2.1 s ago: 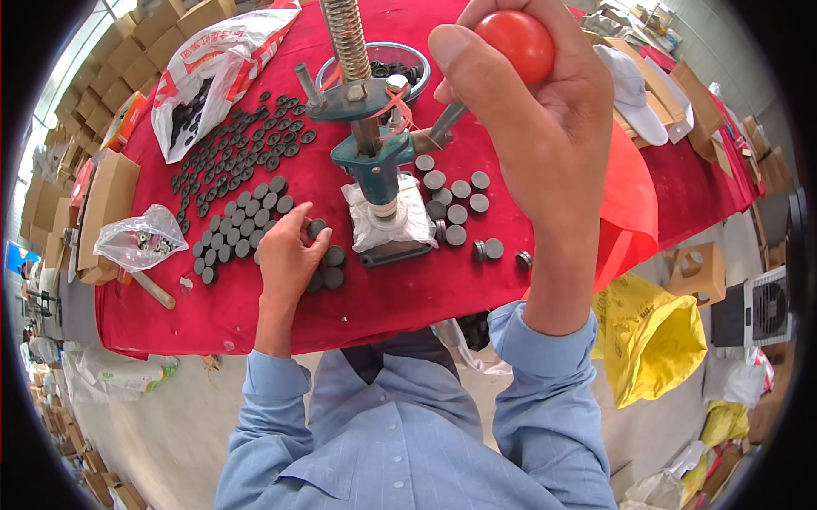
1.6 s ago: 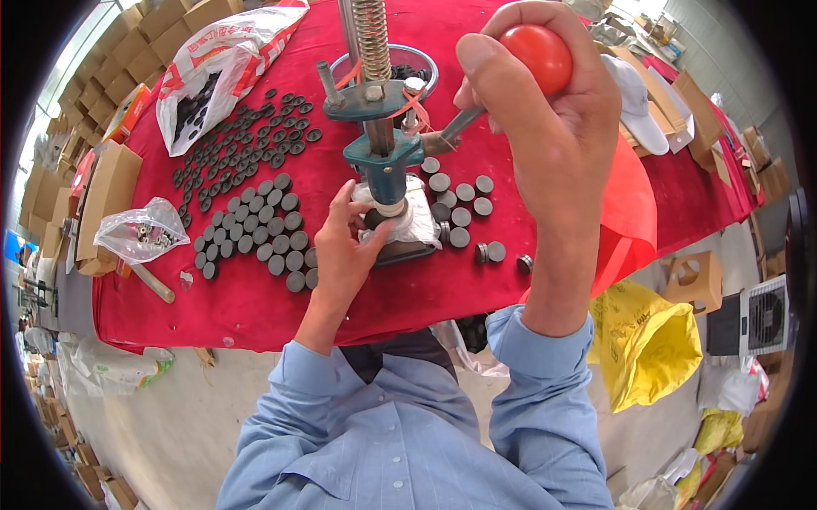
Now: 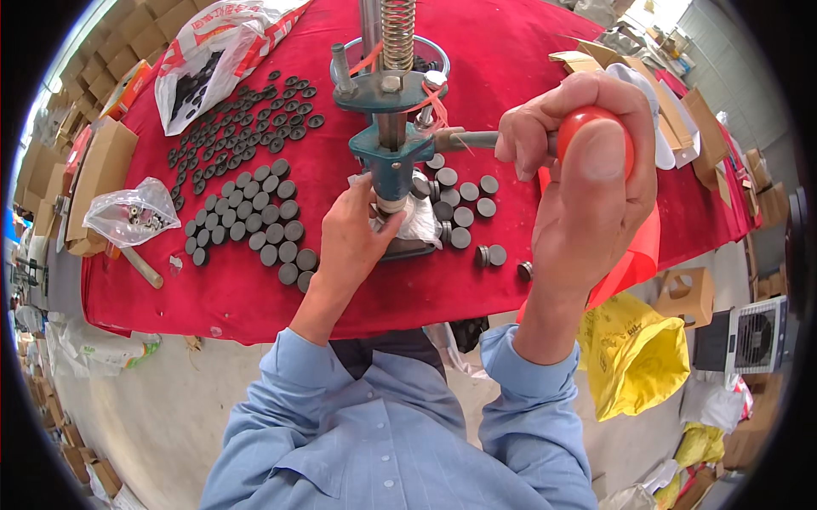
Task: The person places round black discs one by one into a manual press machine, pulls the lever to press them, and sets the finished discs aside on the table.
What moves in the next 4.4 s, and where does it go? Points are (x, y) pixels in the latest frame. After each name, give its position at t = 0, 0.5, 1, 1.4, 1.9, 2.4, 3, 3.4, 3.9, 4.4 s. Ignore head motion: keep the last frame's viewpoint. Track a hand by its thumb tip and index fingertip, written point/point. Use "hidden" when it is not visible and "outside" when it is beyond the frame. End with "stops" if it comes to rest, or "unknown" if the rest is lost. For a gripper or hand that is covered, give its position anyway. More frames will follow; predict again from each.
press lever with red knob: (592, 143) (518, 328) (541, 310) (590, 179) (598, 129) (594, 127) (595, 122) (596, 81) (516, 333) (587, 231)
round black disc: (306, 282) (310, 284) (313, 285) (374, 222) (380, 215) (370, 219) (378, 218) (392, 214) hidden hidden
round black disc: (326, 275) (326, 275) (326, 275) hidden hidden hidden hidden hidden (338, 274) (339, 255)
left hand: (400, 215)/(379, 174) (330, 247)/(310, 231) (332, 292)/(317, 269) (386, 228)/(357, 192) (390, 219)/(372, 180) (371, 226)/(361, 190) (380, 228)/(361, 188) (393, 218)/(378, 179) (344, 285)/(337, 269) (353, 260)/(332, 236)
right hand: (564, 113)/(556, 93) (496, 344)/(514, 307) (507, 315)/(526, 275) (562, 159)/(541, 136) (557, 88)/(536, 83) (552, 86)/(532, 83) (556, 80)/(534, 79) (562, 59)/(538, 62) (500, 345)/(509, 306) (557, 229)/(563, 190)

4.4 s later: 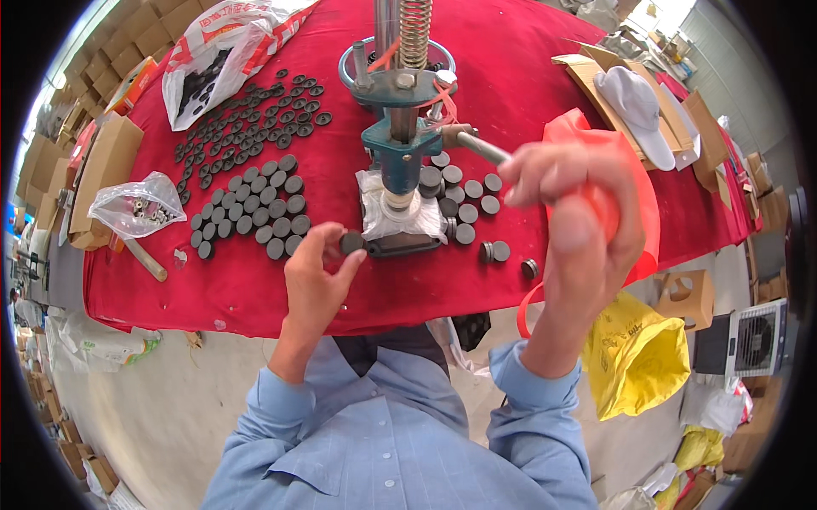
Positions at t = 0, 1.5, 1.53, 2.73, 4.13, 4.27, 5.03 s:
press lever with red knob: (588, 214) (539, 306) (544, 298) (529, 308) (529, 310) (540, 302) (574, 248)
left hand: (359, 254)/(339, 230) (352, 243)/(331, 199) (358, 238)/(338, 194) (314, 282)/(303, 258) (310, 278)/(304, 261) (326, 269)/(320, 252) (394, 216)/(378, 182)
right hand: (561, 211)/(565, 178) (515, 325)/(519, 277) (519, 312)/(523, 266) (491, 327)/(506, 281) (502, 335)/(511, 284) (512, 325)/(520, 272) (539, 269)/(534, 215)

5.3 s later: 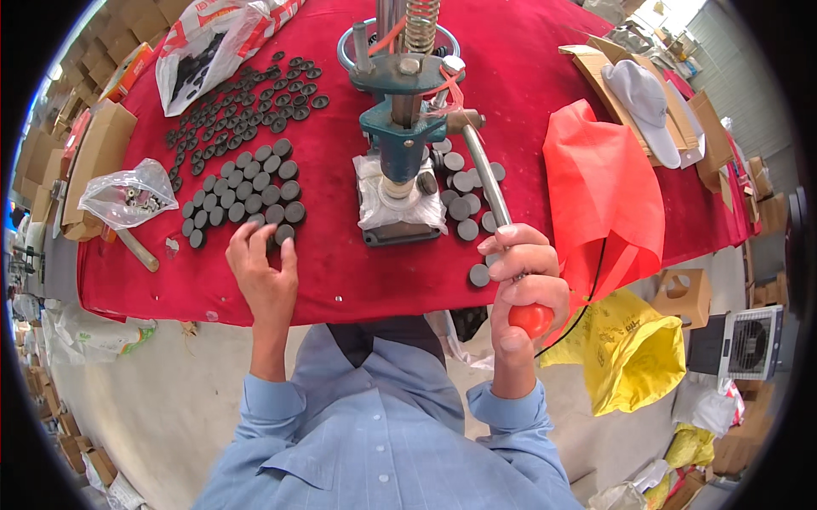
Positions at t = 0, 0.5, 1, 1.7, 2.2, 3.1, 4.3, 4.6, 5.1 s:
press lever with red knob: (530, 317) (599, 243) (627, 124) (530, 321) (604, 221) (530, 316) (610, 191) (556, 297) (549, 301)
round black disc: (283, 235) (270, 252) (386, 197) hidden hidden hidden hidden hidden hidden
round black disc: (259, 238) (251, 234) (251, 234) (251, 234) (251, 234) (253, 242) (388, 199) hidden hidden
round black disc: (295, 213) (295, 213) (295, 213) (318, 222) (333, 228) hidden hidden hidden hidden
left hand: (289, 240)/(276, 225) (283, 254)/(275, 236) (392, 209)/(367, 172) (326, 236)/(315, 223) (340, 234)/(326, 210) (271, 234)/(259, 220) (414, 196)/(371, 150) (372, 211)/(348, 171) (305, 227)/(301, 203)
right hand: (502, 339)/(511, 289) (562, 258)/(555, 205) (602, 105)/(551, 99) (498, 336)/(505, 290) (565, 235)/(552, 193) (501, 336)/(503, 287) (597, 210)/(548, 167) (507, 319)/(516, 264) (506, 322)/(516, 270)

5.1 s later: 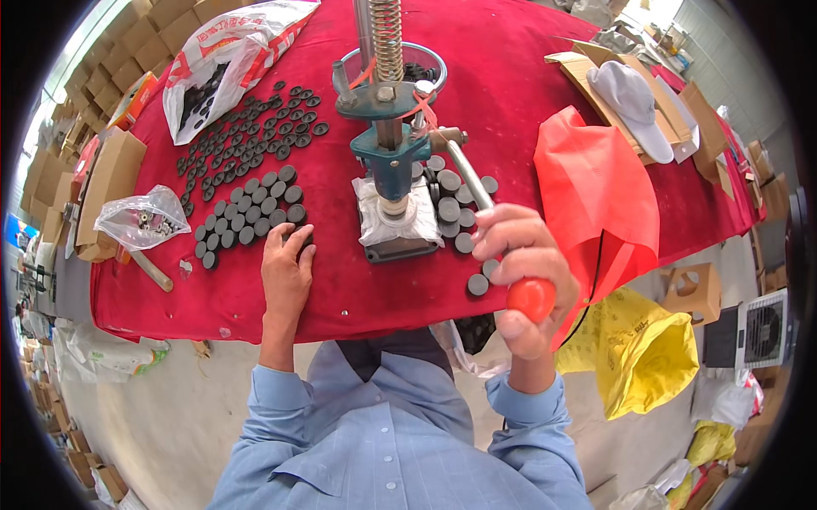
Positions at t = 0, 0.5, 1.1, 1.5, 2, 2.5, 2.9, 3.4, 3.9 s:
press lever with red knob: (530, 297) (562, 127) (520, 310) (563, 158) (560, 161) (520, 307) (555, 229) (545, 272) (521, 308)
round black disc: (305, 237) (384, 210) hidden hidden hidden hidden hidden hidden hidden
round black disc: (282, 236) (282, 236) (284, 239) (357, 221) (380, 212) hidden hidden hidden hidden
round black disc: (296, 213) (296, 213) (296, 213) (296, 213) (296, 213) (301, 218) (369, 217) (385, 212) hidden
round black disc: (277, 218) (277, 218) (277, 218) (277, 218) (277, 218) (277, 218) (277, 218) (277, 218) (291, 233)
left hand: (312, 248)/(307, 225) (403, 217)/(373, 178) (294, 246)/(284, 232) (363, 229)/(338, 199) (400, 221)/(373, 188) (310, 225)/(305, 205) (377, 225)/(361, 195) (394, 217)/(372, 184) (304, 235)/(294, 213)
right hand: (489, 318)/(497, 270) (538, 133)/(496, 133) (490, 324)/(487, 286) (557, 149)/(514, 150) (550, 137)/(508, 157) (505, 327)/(489, 286) (530, 240)/(513, 217) (527, 287)/(501, 252) (515, 325)/(494, 285)

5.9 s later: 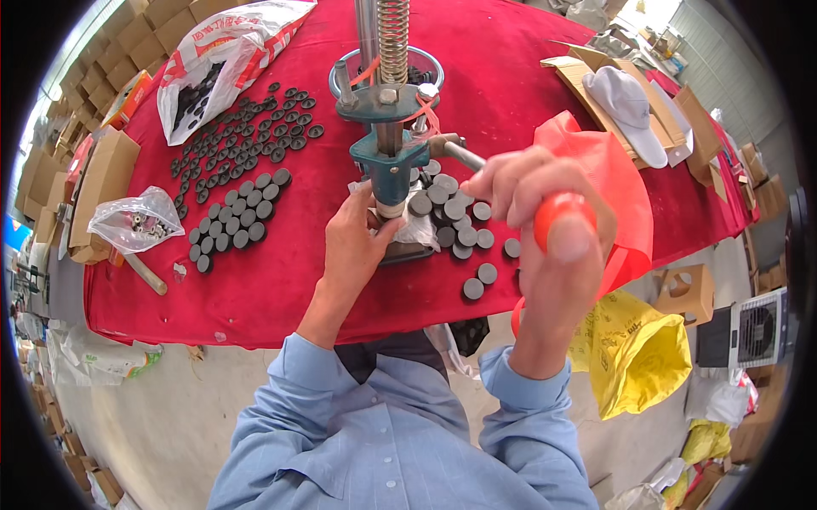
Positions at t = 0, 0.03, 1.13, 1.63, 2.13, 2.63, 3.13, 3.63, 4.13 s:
press lever with red knob: (564, 223) (563, 238) (531, 303) (571, 202) (521, 320) stops
round black disc: (281, 177) (281, 177) (308, 187) (384, 216) hidden hidden hidden hidden hidden
round black disc: hidden hidden hidden hidden hidden hidden (314, 233) (314, 233) (338, 241)
left hand: (400, 223)/(381, 183) (401, 223)/(381, 182) (312, 193)/(302, 173) (398, 223)/(377, 181) (298, 186)/(276, 159) (302, 193)/(286, 172) (278, 219)/(261, 190) (254, 217)/(233, 196) (295, 221)/(269, 194)
right hand: (547, 205)/(508, 201) (545, 222)/(507, 213) (501, 324)/(496, 283) (540, 196)/(507, 185) (509, 344)/(487, 298) (525, 352)/(500, 303) (522, 346)/(502, 301) stops

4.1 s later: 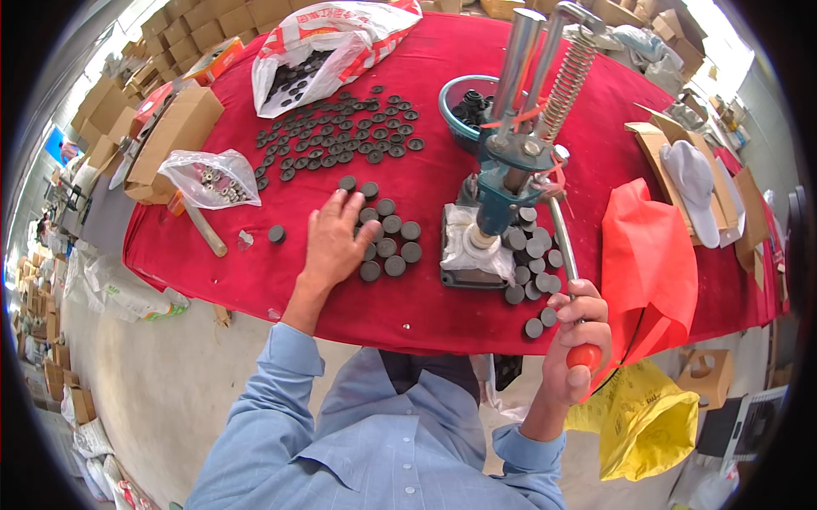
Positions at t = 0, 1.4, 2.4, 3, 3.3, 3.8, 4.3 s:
press lever with red knob: (583, 357) (661, 223) (590, 353) (659, 252) (617, 333) (579, 358) (661, 230)
round black disc: (411, 252) (449, 243) hidden hidden hidden hidden hidden
round black disc: hidden hidden (398, 250) (466, 238) (466, 239) hidden hidden
round black disc: hidden hidden (411, 231) (411, 231) (411, 231) (409, 233) (456, 243)
left hand: (376, 224)/(354, 191) (451, 258)/(445, 212) (411, 267)/(414, 245) (480, 250)/(465, 209) (481, 251)/(467, 209) (411, 244)/(415, 220) (462, 255)/(450, 208)
right hand: (577, 381)/(566, 340) (670, 198)/(627, 193) (584, 369)/(568, 327) (661, 244)/(620, 230) (616, 346)/(588, 306) (576, 377)/(559, 335) (663, 210)/(621, 218)

